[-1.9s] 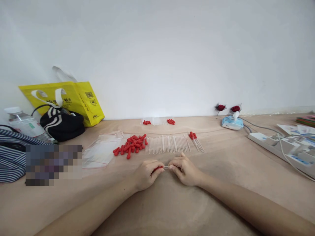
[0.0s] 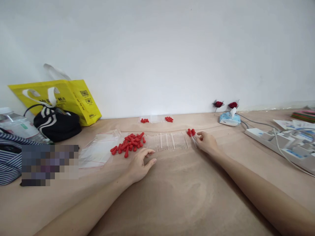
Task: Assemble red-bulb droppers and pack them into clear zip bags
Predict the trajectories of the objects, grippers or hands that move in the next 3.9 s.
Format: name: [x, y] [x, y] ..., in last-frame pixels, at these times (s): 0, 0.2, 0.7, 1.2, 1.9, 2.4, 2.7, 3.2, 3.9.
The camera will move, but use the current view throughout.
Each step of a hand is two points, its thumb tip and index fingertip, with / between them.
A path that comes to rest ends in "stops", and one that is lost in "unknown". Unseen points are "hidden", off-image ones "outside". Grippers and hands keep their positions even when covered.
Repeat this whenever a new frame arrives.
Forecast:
red rubber bulb: hidden hidden hidden hidden [144, 140] [157, 159] [157, 162] [154, 157] [153, 162]
clear glass dropper tube: hidden hidden hidden hidden hidden [175, 148] [173, 151] [167, 157] [166, 162]
left hand: [154, 159]/[155, 154] [155, 161]/[156, 156] [155, 161]/[156, 160] [155, 162]/[156, 162] [148, 140]/[143, 142] [153, 157]/[152, 158] [158, 165]/[161, 159] [156, 158]/[159, 156] [157, 162]/[159, 166]
right hand: [196, 137]/[197, 135] [195, 138]/[194, 135] [194, 138]/[193, 137] [188, 139]/[189, 141] [180, 145]/[179, 146] [181, 150]/[175, 149] [177, 153]/[174, 154] [171, 160]/[167, 160] [169, 164]/[166, 165]

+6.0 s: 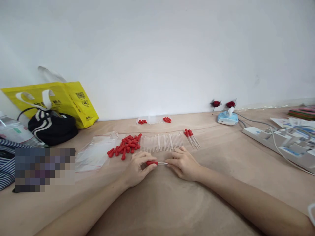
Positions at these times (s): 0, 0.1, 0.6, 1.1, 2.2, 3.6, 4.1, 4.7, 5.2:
red rubber bulb: [152, 163] [160, 144] [183, 134] stops
clear glass dropper tube: [164, 163] [169, 150] hidden hidden [188, 142] stops
red rubber bulb: hidden hidden hidden hidden [145, 145] [153, 159] [152, 163] [153, 164] [177, 129]
clear glass dropper tube: hidden hidden hidden hidden [175, 146] [163, 160] [164, 163] [164, 163] [185, 136]
red rubber bulb: hidden hidden hidden hidden [142, 140] [149, 158] [152, 155] stops
left hand: [154, 165]/[157, 161] [151, 160]/[151, 148] [149, 159]/[149, 156] [149, 161]/[150, 160] [147, 142]/[146, 142] [156, 161]/[157, 161] [157, 164]/[158, 166] [158, 165]/[159, 166] [152, 160]/[155, 152]
right hand: [169, 165]/[166, 164] [175, 152]/[172, 152] [187, 141]/[186, 140] [183, 137]/[184, 138] [177, 150]/[176, 151] [167, 163]/[165, 164] [168, 164]/[165, 166] [166, 165]/[163, 166] [185, 138]/[184, 137]

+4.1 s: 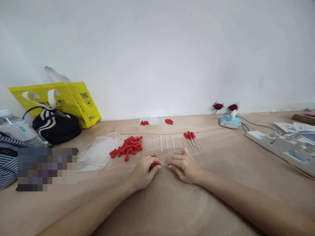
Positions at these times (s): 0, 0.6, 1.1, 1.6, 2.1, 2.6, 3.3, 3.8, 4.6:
red rubber bulb: [156, 165] [157, 165] [181, 131] [184, 135] stops
clear glass dropper tube: [167, 165] [167, 165] [187, 138] [187, 142] hidden hidden [189, 144] stops
red rubber bulb: [154, 157] [155, 156] [153, 156] [154, 155] [156, 161] [155, 161] [156, 159] [156, 161] [157, 165]
clear glass dropper tube: hidden hidden hidden hidden hidden [177, 141] [167, 158] [166, 161] [167, 165]
left hand: [159, 166]/[160, 168] [160, 167]/[162, 168] [155, 161]/[157, 154] [153, 157]/[155, 158] [154, 164]/[156, 163] [157, 161]/[159, 163] [157, 161]/[161, 160] [159, 162]/[160, 164] [161, 167]/[162, 169]
right hand: [170, 166]/[168, 168] [168, 167]/[166, 168] [188, 140]/[186, 138] [187, 141]/[187, 142] [186, 144]/[184, 143] [179, 144]/[179, 145] [174, 160]/[169, 160] [171, 164]/[168, 164] [171, 165]/[169, 169]

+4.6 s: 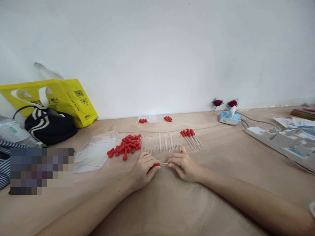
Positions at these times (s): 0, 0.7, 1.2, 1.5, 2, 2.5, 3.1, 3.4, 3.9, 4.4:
red rubber bulb: [156, 165] [156, 165] [183, 133] stops
clear glass dropper tube: [166, 164] [166, 164] [188, 139] [187, 140] hidden hidden hidden [189, 142] stops
red rubber bulb: hidden hidden hidden hidden hidden [138, 138] [152, 145] [157, 165] [156, 159] [155, 162]
clear glass dropper tube: hidden hidden hidden hidden hidden hidden hidden [172, 152] [168, 158] [165, 162]
left hand: [159, 166]/[161, 168] [159, 165]/[161, 164] [152, 160]/[153, 158] [153, 160]/[153, 161] [139, 140]/[136, 141] [140, 138]/[136, 142] [151, 145]/[150, 149] [158, 166]/[161, 159] [157, 161]/[159, 161] [158, 161]/[160, 164]
right hand: [170, 164]/[169, 168] [169, 166]/[169, 166] [189, 136]/[190, 135] [188, 137]/[189, 138] [180, 139]/[182, 140] [186, 141]/[187, 142] [183, 137]/[184, 138] [177, 154]/[173, 153] [173, 162]/[168, 162] [170, 165]/[166, 167]

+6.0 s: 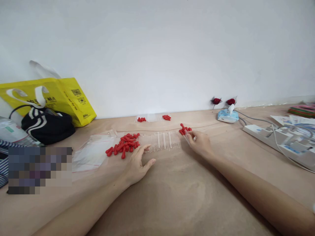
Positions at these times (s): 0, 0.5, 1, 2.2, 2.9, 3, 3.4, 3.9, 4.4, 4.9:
red-bulb glass dropper: hidden hidden hidden [209, 132] [210, 133] [209, 133] [206, 134] [204, 134] [203, 135] [203, 137]
red-bulb glass dropper: hidden hidden hidden [202, 131] [207, 134] [205, 136] [202, 136] [197, 137] stops
left hand: [152, 159]/[150, 146] [153, 161]/[155, 157] [153, 161]/[155, 159] stops
right hand: [188, 136]/[186, 136] [191, 136]/[189, 135] [186, 135]/[189, 137] [187, 134]/[192, 136] [207, 134]/[209, 129] [206, 135]/[208, 130] [206, 134]/[207, 129] [200, 134]/[201, 129] [193, 134]/[192, 135] [181, 138]/[182, 140]

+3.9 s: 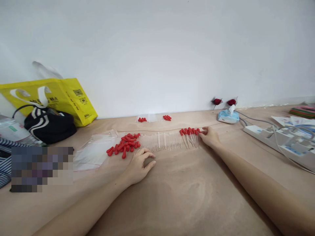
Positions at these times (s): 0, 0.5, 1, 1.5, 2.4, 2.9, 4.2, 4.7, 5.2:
red rubber bulb: hidden hidden hidden [128, 145] [154, 163] [153, 158] [155, 167] [155, 164] [194, 128]
clear glass dropper tube: hidden hidden hidden [180, 140] [173, 149] [167, 156] [165, 165] [165, 163] [197, 138]
left hand: [153, 161]/[155, 159] [153, 161]/[155, 159] [154, 162]/[155, 160] [132, 144]/[132, 141] [153, 164]/[159, 160] [155, 159]/[157, 160] [160, 166]/[161, 169] [159, 165]/[160, 167] [151, 160]/[152, 153]
right hand: [200, 134]/[201, 129] [193, 135]/[192, 135] [181, 138]/[183, 141] [181, 137]/[183, 142] [177, 153]/[174, 153] [172, 159]/[169, 159] [169, 166]/[165, 167] [166, 165]/[164, 165] [198, 133]/[198, 132]

